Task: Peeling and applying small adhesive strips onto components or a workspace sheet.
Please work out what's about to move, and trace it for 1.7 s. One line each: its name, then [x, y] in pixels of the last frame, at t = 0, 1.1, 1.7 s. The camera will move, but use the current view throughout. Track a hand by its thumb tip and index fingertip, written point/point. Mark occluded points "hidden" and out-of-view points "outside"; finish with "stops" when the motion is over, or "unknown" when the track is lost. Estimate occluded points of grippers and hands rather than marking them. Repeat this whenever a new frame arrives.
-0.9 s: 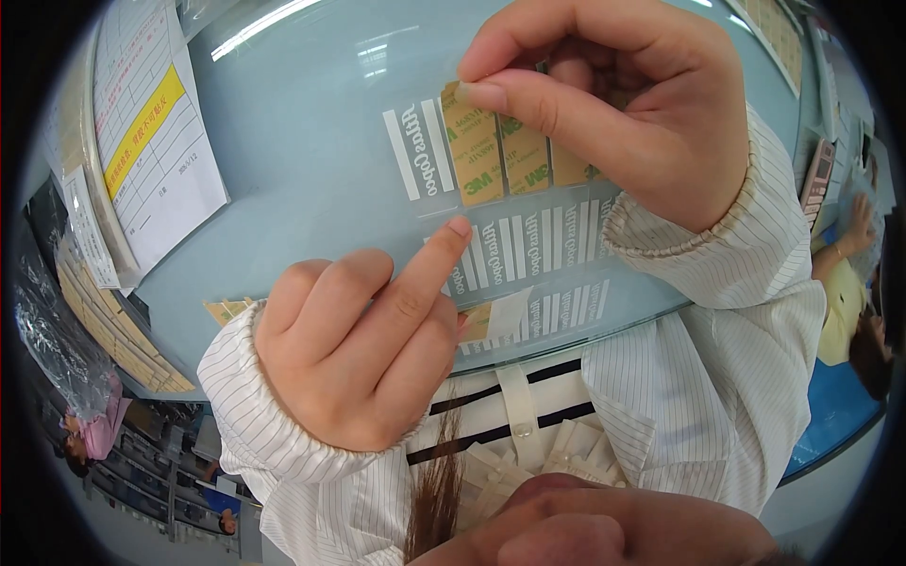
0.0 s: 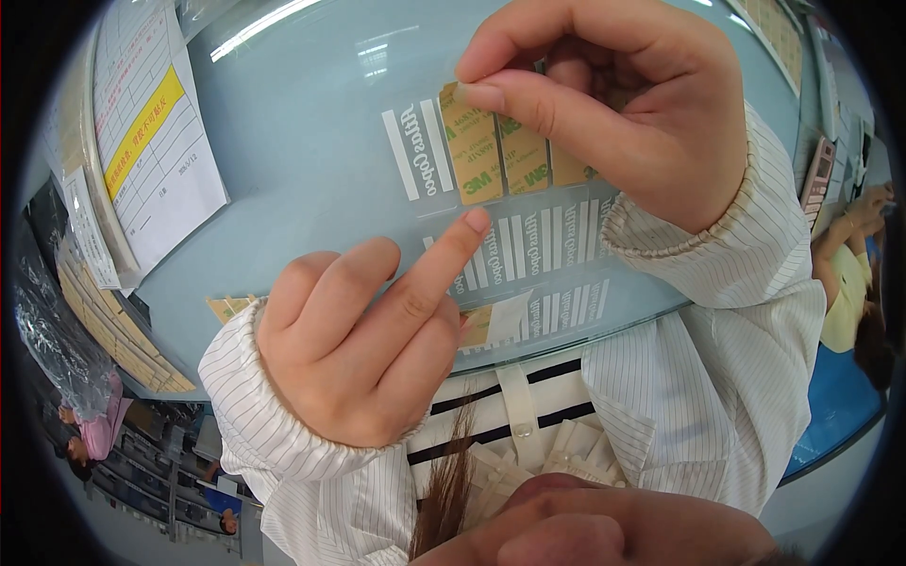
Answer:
white backing sheet with yellow adhesive strips: [481, 325] [474, 299] [470, 266]
left hand: [420, 321]/[402, 319] [411, 289]/[395, 288] [401, 246]/[390, 248]
right hand: [505, 85]/[484, 70] [508, 79]/[495, 57] [499, 74]/[499, 57]

